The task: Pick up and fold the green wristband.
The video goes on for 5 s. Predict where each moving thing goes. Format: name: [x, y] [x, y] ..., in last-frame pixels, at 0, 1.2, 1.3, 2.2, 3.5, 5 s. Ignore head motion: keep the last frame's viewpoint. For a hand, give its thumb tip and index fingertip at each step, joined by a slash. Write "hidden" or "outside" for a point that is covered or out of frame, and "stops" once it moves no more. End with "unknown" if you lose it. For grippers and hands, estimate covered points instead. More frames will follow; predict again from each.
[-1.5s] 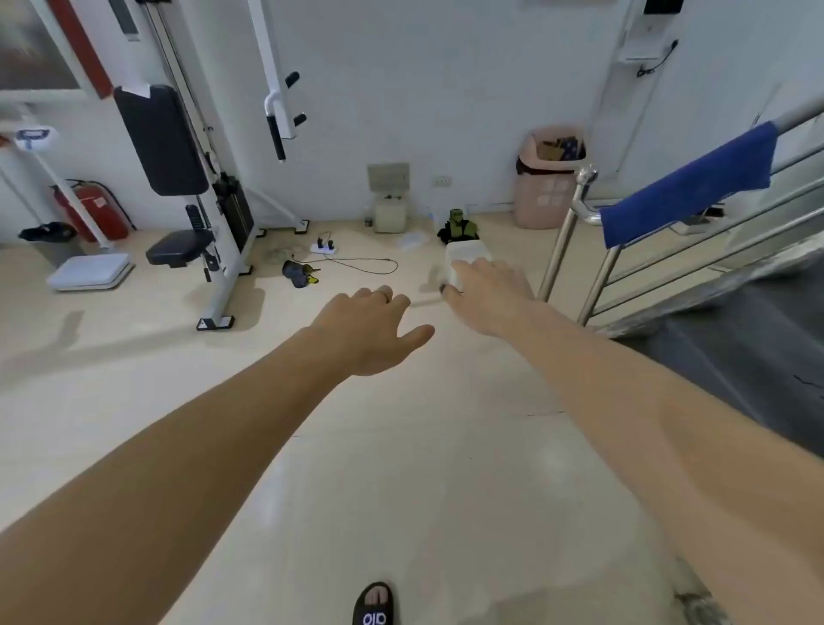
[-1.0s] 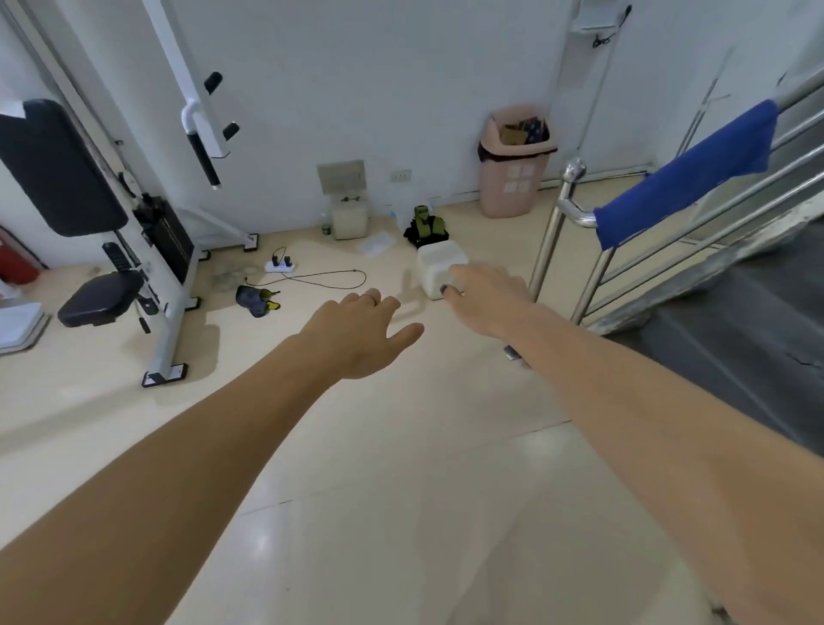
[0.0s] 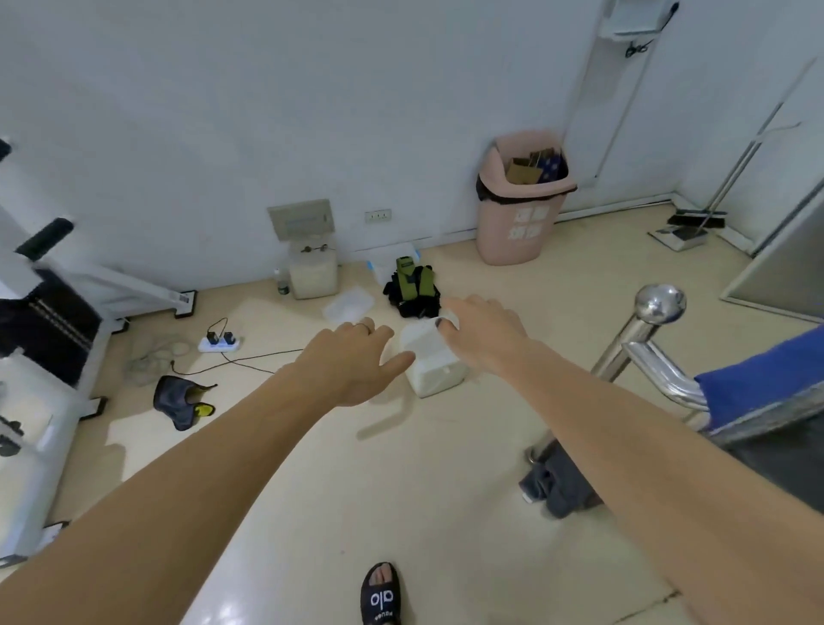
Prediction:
green wristband with black velcro: [407, 285] [407, 285] [407, 285] [407, 277] [409, 233] [401, 225]
green wristband with black velcro: [426, 281] [426, 281] [426, 281] [427, 281] [428, 228] [417, 226]
left hand: [410, 351]/[388, 334] [422, 154]/[416, 160] [417, 155]/[414, 158] [411, 260]/[405, 257] [408, 226]/[414, 224] [399, 213]/[400, 214]
right hand: [445, 316]/[446, 309] [434, 156]/[436, 159] [430, 157]/[434, 161] [421, 268]/[424, 271] [427, 221]/[424, 218] [414, 215]/[411, 211]

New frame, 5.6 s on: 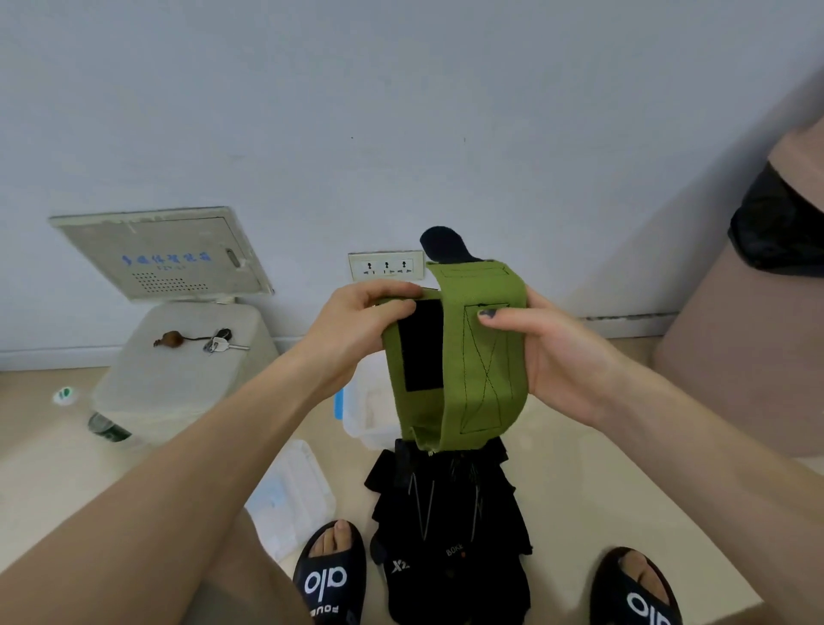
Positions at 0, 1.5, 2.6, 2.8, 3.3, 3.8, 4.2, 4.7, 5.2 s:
green wristband with black velcro: [415, 365] [417, 384] [427, 395] [405, 374] [416, 389] [402, 348] [405, 347] [404, 353] [399, 352]
green wristband with black velcro: [482, 350] [470, 409] [446, 350] [470, 419] [442, 402] [436, 374] [457, 379] [448, 384] [446, 383]
left hand: [407, 307]/[421, 297] [422, 281]/[424, 303] [452, 271]/[438, 314] [430, 287]/[423, 314] [417, 283]/[429, 291] [409, 277]/[426, 287] [391, 278]/[410, 267] [395, 272]/[419, 264] [416, 283]/[418, 262]
right hand: [479, 320]/[457, 284] [457, 307]/[440, 305] [448, 321]/[447, 307] [440, 331]/[437, 303] [430, 327]/[422, 294] [451, 316]/[454, 329] [468, 311]/[458, 317] [450, 321]/[435, 323] [449, 323]/[433, 326]

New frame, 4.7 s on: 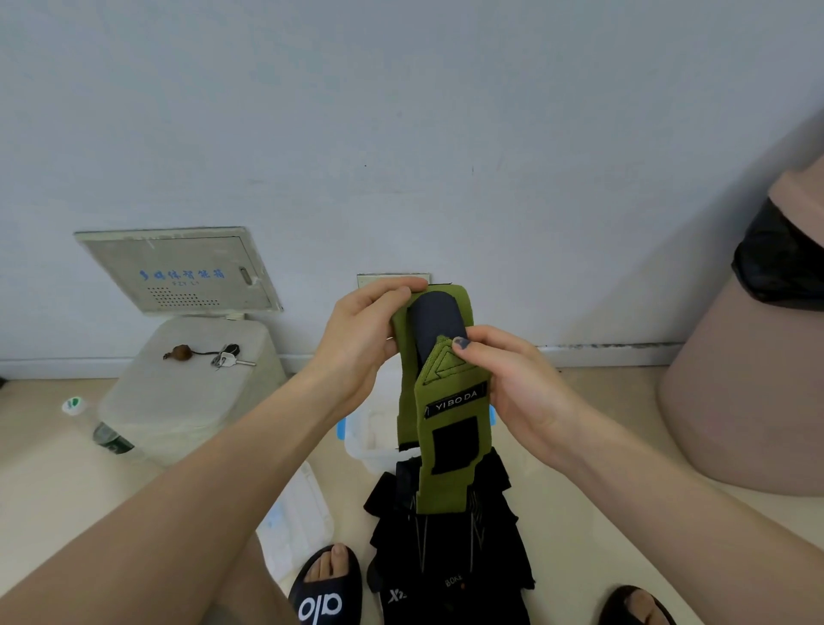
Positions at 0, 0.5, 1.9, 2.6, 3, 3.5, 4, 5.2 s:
green wristband with black velcro: [408, 374] [404, 372] [450, 310] [405, 429] [526, 422] [426, 407] [554, 412] [472, 445]
green wristband with black velcro: [451, 406] [449, 405] [438, 407] [444, 392] [476, 388] [470, 396] [502, 391] [474, 374]
left hand: [402, 294]/[426, 287] [422, 306]/[425, 285] [427, 293]/[419, 276] [439, 309]/[437, 279] [471, 331]/[451, 301] [452, 313]/[458, 311] [490, 376]/[502, 356] [473, 346]/[473, 317]
right hand: [455, 343]/[440, 345] [454, 345]/[438, 348] [444, 341]/[440, 349] [467, 318]/[460, 350] [496, 290]/[471, 312] [476, 316]/[455, 319] [526, 288]/[506, 309] [512, 348]/[529, 307]

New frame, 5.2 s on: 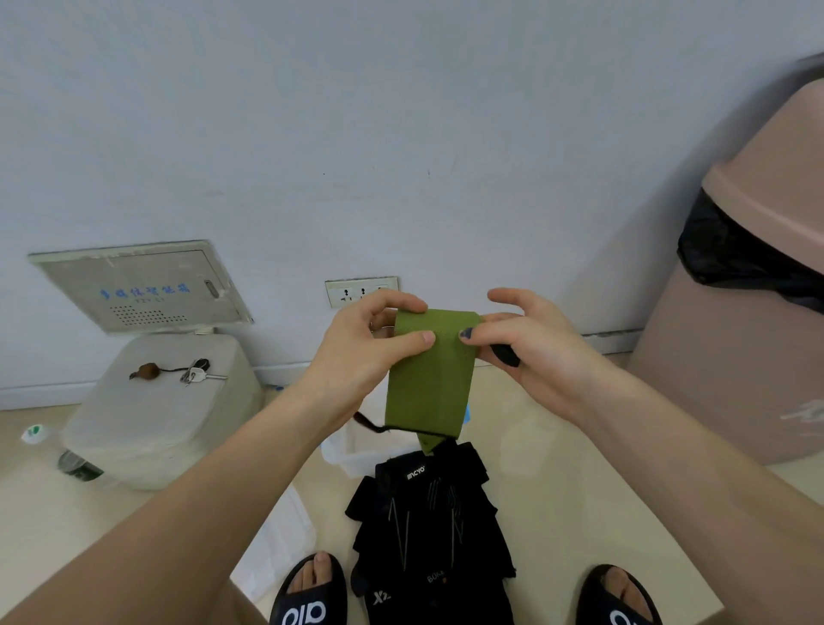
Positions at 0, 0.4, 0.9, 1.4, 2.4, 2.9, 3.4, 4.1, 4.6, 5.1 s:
green wristband with black velcro: [433, 436] [442, 436] [442, 422] [463, 488] [432, 459] [438, 453] [419, 452] [436, 457] [431, 457] [472, 464]
green wristband with black velcro: [431, 367] [436, 363] [433, 342] [443, 354] [433, 348] [420, 350] [425, 348] [427, 347] [423, 349] [435, 351]
left hand: [428, 341]/[426, 312] [430, 341]/[434, 314] [420, 307]/[428, 310] [417, 310]/[423, 290] [410, 313]/[439, 303] [407, 310]/[430, 291] [417, 297]/[420, 283] [419, 306]/[430, 295] [417, 312]/[424, 299] [423, 317]/[431, 302]
right hand: [465, 340]/[482, 301] [469, 333]/[475, 298] [459, 311]/[458, 318] [461, 302]/[452, 314] [466, 292]/[466, 304] [447, 320]/[428, 293] [448, 310]/[429, 295] [446, 307]/[438, 301] [446, 303]/[434, 300] [448, 318]/[441, 303]

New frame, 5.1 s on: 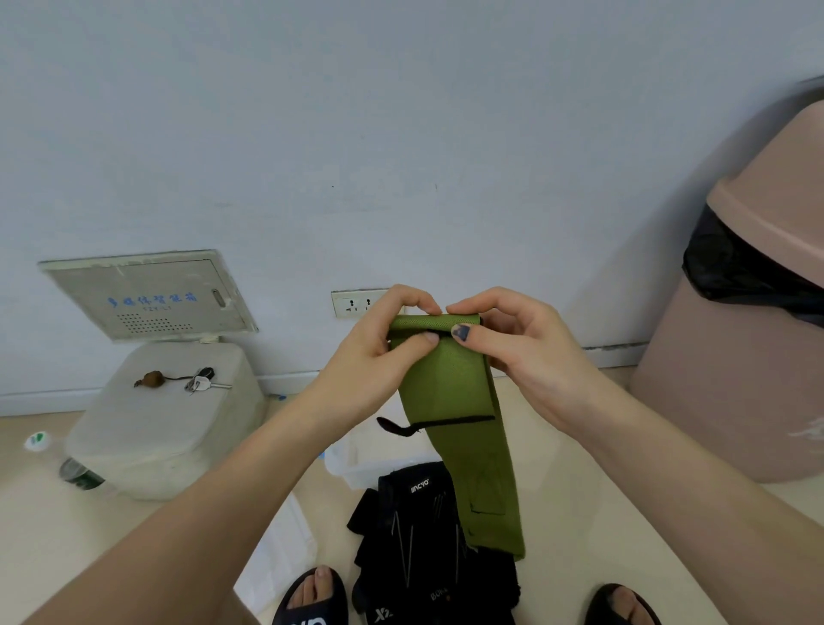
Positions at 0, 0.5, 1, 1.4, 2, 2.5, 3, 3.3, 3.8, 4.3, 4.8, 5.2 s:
green wristband with black velcro: [482, 479] [436, 470] [496, 489] [385, 465] [439, 484] [474, 447] [445, 443] [461, 442] [456, 440] [452, 447] [422, 447] [422, 441]
green wristband with black velcro: [444, 365] [439, 360] [445, 363] [430, 358] [440, 345] [441, 340] [441, 334] [459, 316] [461, 311] [458, 315] [439, 325] [435, 335]
left hand: [433, 330]/[441, 315] [425, 329]/[440, 322] [432, 339]/[439, 320] [423, 326]/[431, 318] [427, 327]/[437, 310] [431, 327]/[439, 306] [424, 333]/[429, 309] [385, 322]/[400, 340] [428, 356]/[410, 335] [435, 354]/[425, 273] [421, 339]/[423, 312] [424, 346]/[427, 322]
right hand: [457, 332]/[451, 316] [459, 335]/[448, 307] [457, 333]/[446, 319] [451, 316]/[432, 317] [450, 329]/[443, 306] [447, 329]/[440, 310] [447, 310]/[441, 317] [465, 298]/[463, 300] [469, 294]/[464, 297] [463, 304]/[458, 299] [450, 338]/[441, 309] [446, 327]/[431, 318]

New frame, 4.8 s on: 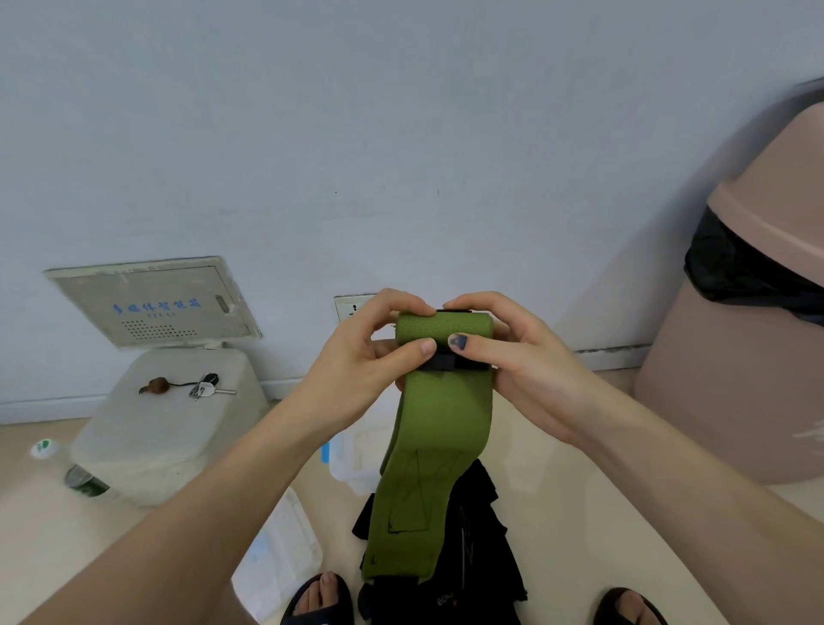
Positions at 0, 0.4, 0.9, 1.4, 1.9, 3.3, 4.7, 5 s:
green wristband with black velcro: [429, 451] [428, 445] [433, 451] [442, 426] [433, 419] [442, 393] [430, 405] [430, 402]
left hand: [427, 344]/[429, 316] [429, 351]/[433, 326] [436, 347]/[438, 316] [429, 359]/[429, 333] [416, 335]/[423, 322] [418, 313]/[422, 304] [426, 311]/[426, 297] [427, 322]/[427, 300]
right hand: [455, 343]/[446, 314] [452, 331]/[436, 323] [450, 346]/[445, 311] [443, 336]/[442, 318] [433, 345]/[431, 316] [439, 303]/[432, 320] [434, 321]/[433, 313] [442, 300]/[427, 312]

